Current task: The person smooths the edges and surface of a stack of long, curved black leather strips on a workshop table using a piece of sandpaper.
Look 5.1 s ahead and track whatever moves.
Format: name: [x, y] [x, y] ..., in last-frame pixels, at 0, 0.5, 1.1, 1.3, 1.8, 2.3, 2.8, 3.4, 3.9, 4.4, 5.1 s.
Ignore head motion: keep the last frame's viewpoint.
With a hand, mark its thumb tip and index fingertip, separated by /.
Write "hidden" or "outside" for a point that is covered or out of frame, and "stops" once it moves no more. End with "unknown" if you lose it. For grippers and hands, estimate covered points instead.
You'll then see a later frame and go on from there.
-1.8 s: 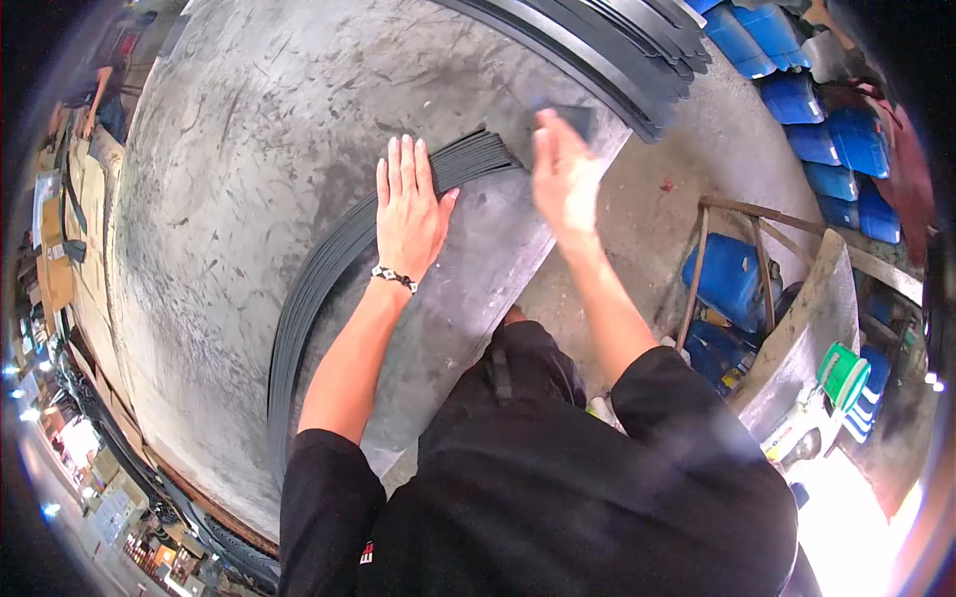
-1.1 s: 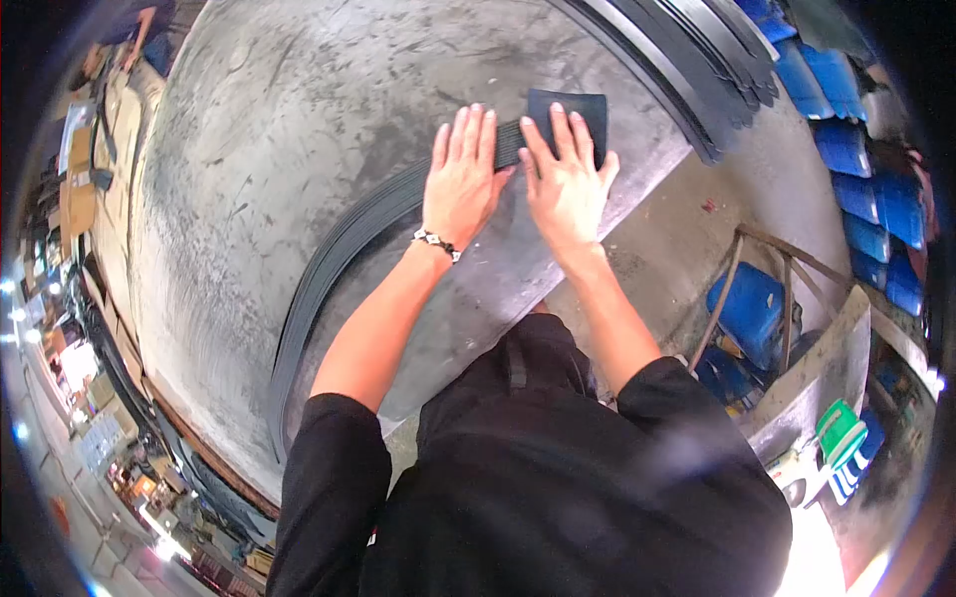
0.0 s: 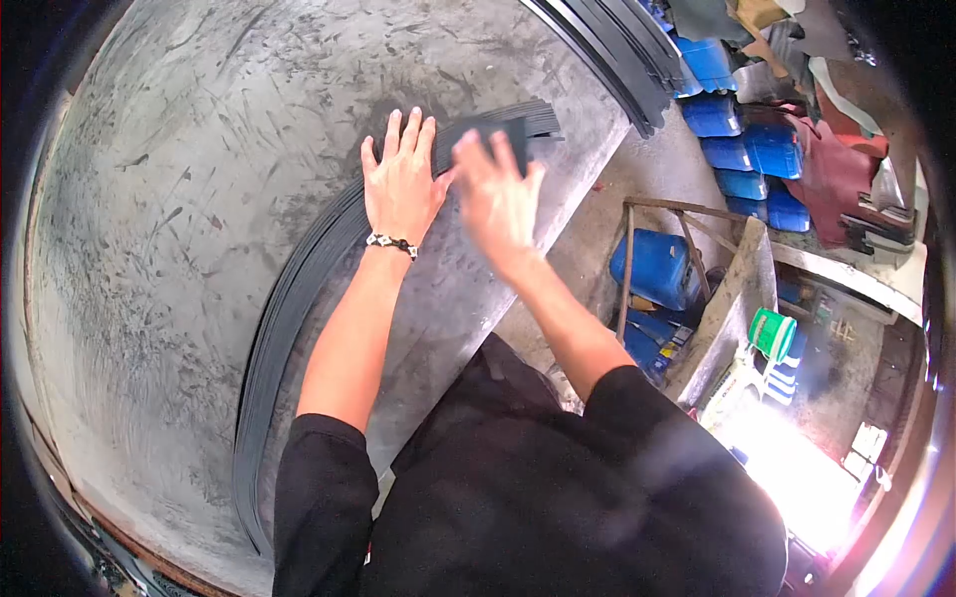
dark square sandpaper piece: [493, 140] [577, 128] [567, 115] [482, 126] [522, 116] [557, 125] [491, 142] [550, 126] [480, 141] [502, 125] [514, 126]
stack of long curved black leather strips: [323, 239] [336, 226] [336, 227] [335, 227] [336, 226] [341, 222] [344, 221] [311, 253] [292, 286] [288, 300] [292, 290]
left hand: [452, 164]/[426, 115] [451, 166]/[428, 116] [454, 168]/[427, 122] [454, 166]/[427, 120] [455, 164]/[427, 120] [452, 168]/[429, 121] [449, 167]/[426, 122] [433, 200]/[380, 126] [369, 224]/[327, 183] [370, 225]/[326, 185] [363, 235]/[337, 192]
right hand: [464, 174]/[463, 150] [533, 138]/[538, 121] [517, 127]/[522, 105] [468, 160]/[466, 133] [479, 132]/[488, 112] [518, 146]/[522, 122] [462, 171]/[465, 145] [507, 140]/[517, 115] [455, 175]/[450, 146] [463, 145]/[464, 121] [471, 142]/[475, 112]

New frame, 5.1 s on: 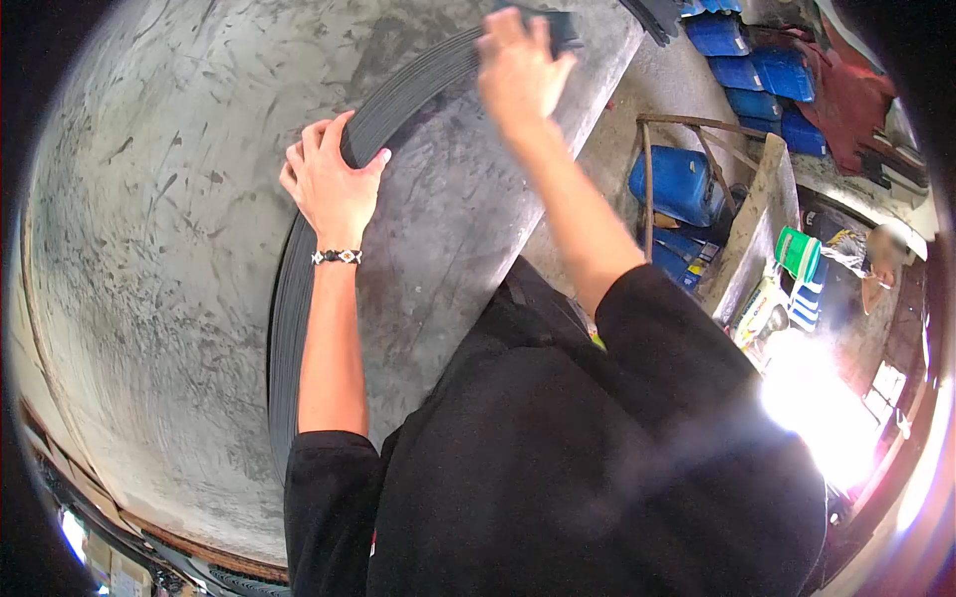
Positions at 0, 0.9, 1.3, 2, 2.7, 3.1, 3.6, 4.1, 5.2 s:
dark square sandpaper piece: [529, 30] [389, 101] [422, 85] [398, 117] [440, 78] [587, 27] [450, 70] [334, 165] [490, 75]
stack of long curved black leather strips: [308, 227] [311, 226] [313, 227] [306, 229] [309, 227] [291, 282] [293, 278] [298, 267] [295, 283]
left hand: [379, 155]/[346, 115] [376, 153]/[348, 117] [380, 153]/[348, 115] [376, 157]/[348, 116] [379, 148]/[343, 110] [358, 216]/[266, 197] [340, 213]/[274, 204] stops
right hand: [484, 50]/[485, 20] [382, 152]/[365, 127] [414, 126]/[391, 96] [400, 148]/[381, 118] [419, 104]/[414, 76] [528, 43]/[532, 19] [414, 108]/[419, 75] [340, 231]/[308, 206] [446, 110]/[444, 80]

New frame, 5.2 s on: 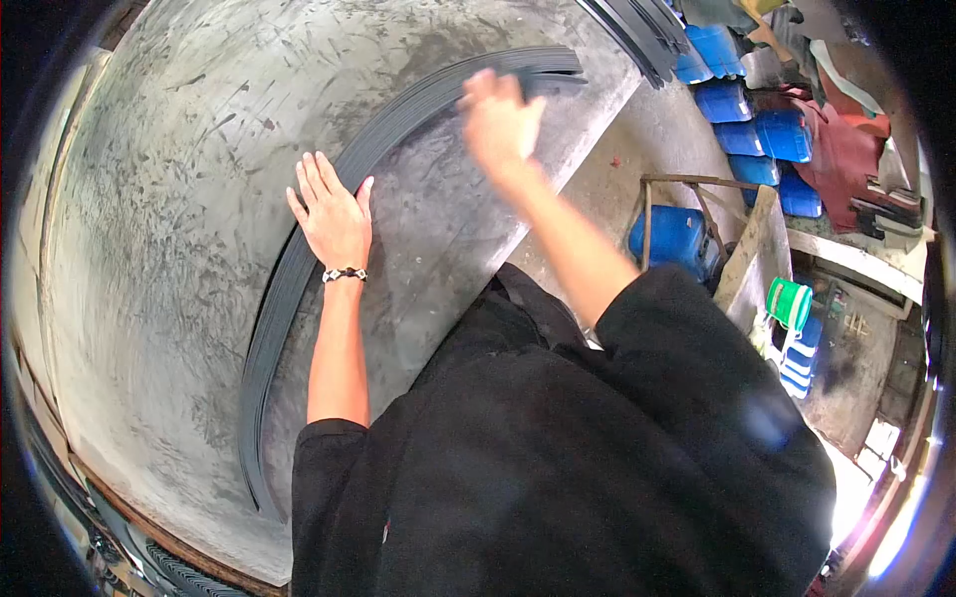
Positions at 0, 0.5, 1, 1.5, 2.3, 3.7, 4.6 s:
dark square sandpaper piece: [508, 87] [422, 127] [429, 132] [432, 112] [640, 85] [610, 26] [587, 49]
stack of long curved black leather strips: [312, 227] [307, 234] [302, 242] [300, 253] [458, 79] [488, 60] [445, 81]
left hand: [367, 176]/[316, 153] [366, 176]/[316, 153] [374, 189]/[308, 155] [322, 251]/[261, 238] [557, 84]/[541, 30] [551, 71]/[541, 33] [502, 79]/[495, 45]
right hand: [470, 109]/[472, 86] [397, 170]/[391, 142] [410, 165]/[399, 135] [428, 153]/[405, 126] [641, 86]/[637, 76] [593, 42]/[590, 20] [564, 68]/[566, 44]

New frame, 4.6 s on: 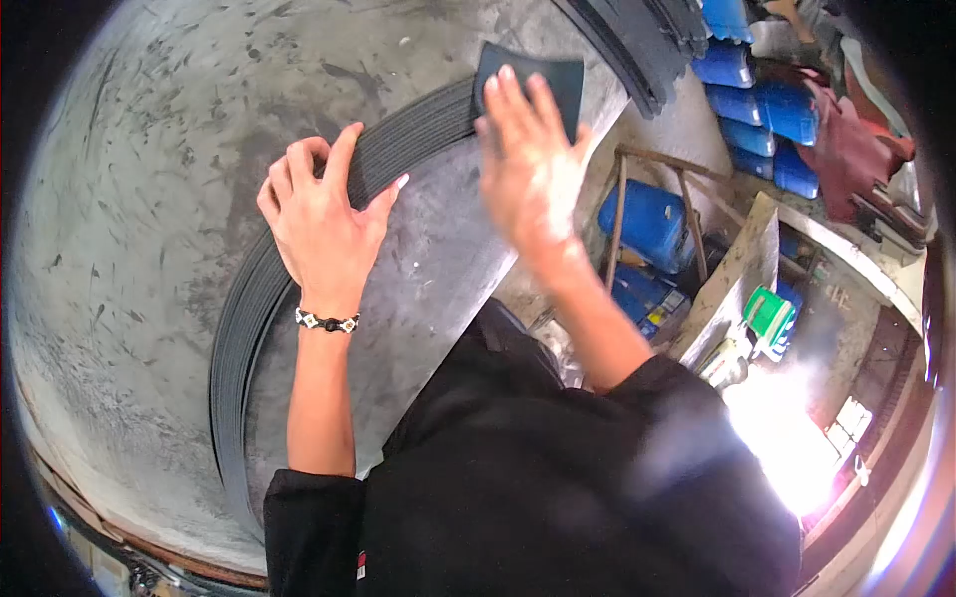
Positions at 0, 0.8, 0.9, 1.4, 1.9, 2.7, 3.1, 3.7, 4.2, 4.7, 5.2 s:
dark square sandpaper piece: [532, 90] [514, 96] [503, 103] [411, 146] [432, 129] [487, 83] [635, 73] [665, 117] [588, 97] [618, 83] [553, 81]
stack of long curved black leather strips: [281, 242] [279, 247] [280, 246] [281, 243] [277, 250] [280, 249] [277, 252] [284, 243] [327, 205] [344, 194] [353, 185]
left hand: [375, 184]/[351, 127] [381, 183]/[354, 123] [381, 185]/[355, 124] [370, 184]/[350, 128] [379, 178]/[352, 122] [384, 182]/[357, 131] [389, 182]/[355, 131] [388, 180]/[355, 130] [454, 149]/[443, 69] [471, 134]/[456, 55] [472, 132]/[460, 54]
right hand: [486, 132]/[491, 85] [488, 148]/[474, 102] [459, 157]/[451, 109] [463, 156]/[450, 110] [409, 190]/[398, 143] [448, 139]/[442, 95] [581, 92]/[598, 50] [618, 122]/[631, 89] [547, 109]/[570, 76] [595, 82]/[584, 64] [545, 94]/[530, 75]

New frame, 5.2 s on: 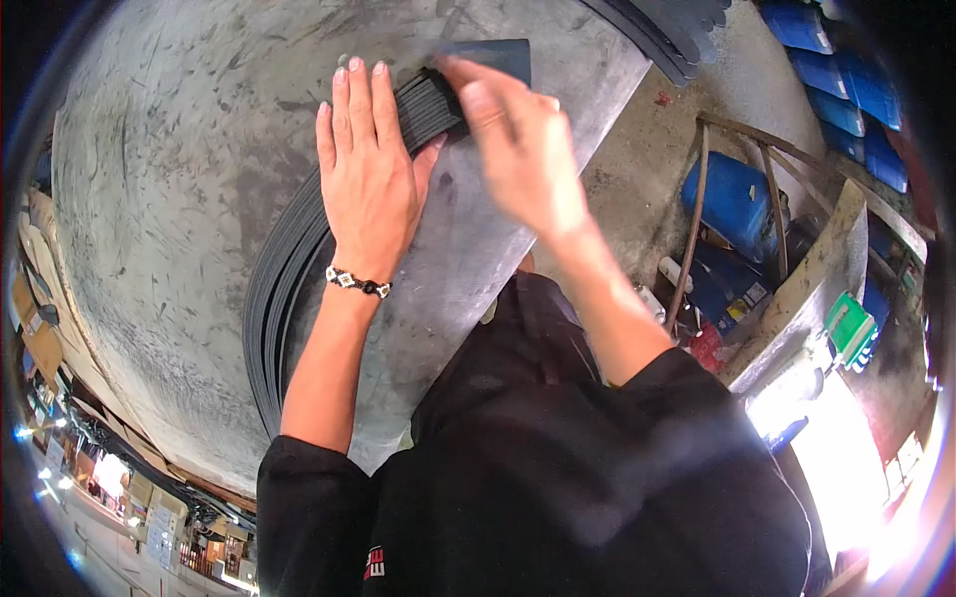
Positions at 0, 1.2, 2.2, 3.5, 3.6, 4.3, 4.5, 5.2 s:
dark square sandpaper piece: [490, 63] [539, 58] [460, 131] [488, 69] [557, 24] [571, 24] [415, 129] [429, 110]
stack of long curved black leather strips: [303, 221] [267, 289] [267, 288] [270, 286] [270, 285] [271, 291] stops
left hand: [435, 133]/[382, 62] [368, 186]/[321, 150] [366, 188]/[316, 154] [372, 185]/[324, 149] stops
right hand: [471, 85]/[467, 61] [494, 110]/[473, 60] [421, 175]/[408, 132] [502, 125]/[456, 101] [544, 82]/[506, 47] [539, 76]/[508, 45] [429, 186]/[389, 163] [408, 187]/[382, 153]

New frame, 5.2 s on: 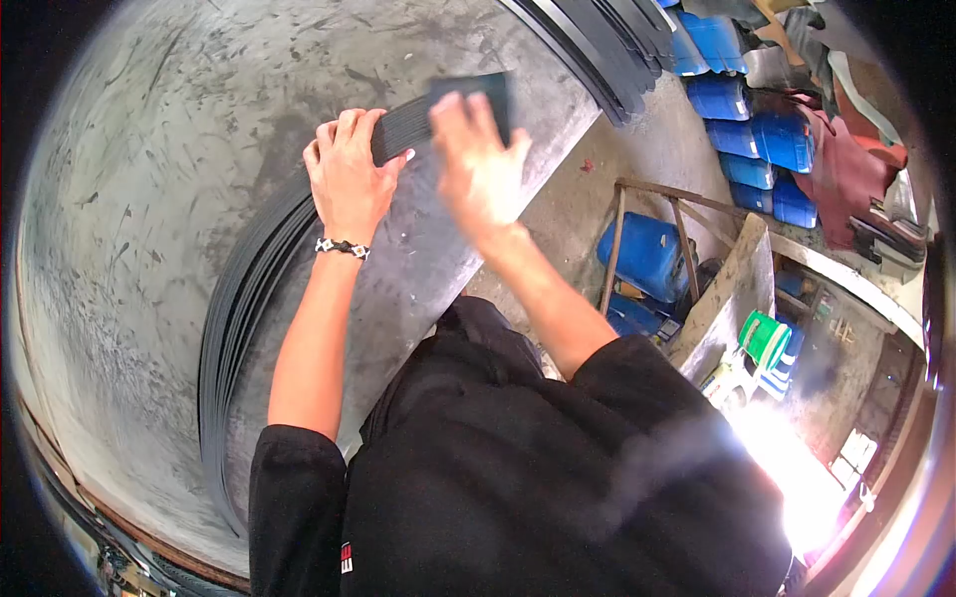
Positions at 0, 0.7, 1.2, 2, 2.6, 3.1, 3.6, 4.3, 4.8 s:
dark square sandpaper piece: [474, 104] [430, 130] [539, 72] [451, 100] [502, 84] [444, 100] [503, 81] [462, 117] [389, 155]
stack of long curved black leather strips: [278, 228] [271, 229] [268, 241] [268, 240] [268, 235] [263, 246] [236, 283] [234, 298] [233, 302]
left hand: [403, 153]/[381, 112] [401, 153]/[379, 112] [402, 152]/[377, 111] [404, 155]/[382, 114] [404, 153]/[382, 113] [380, 183]/[339, 114] [319, 211]/[287, 178] stops
right hand: [438, 156]/[429, 125] [429, 172]/[414, 137] [514, 110]/[505, 76] [440, 145]/[427, 112] [485, 123]/[471, 89] [419, 144]/[415, 108] [458, 113]/[464, 73] [422, 152]/[424, 123] [360, 192]/[358, 155]

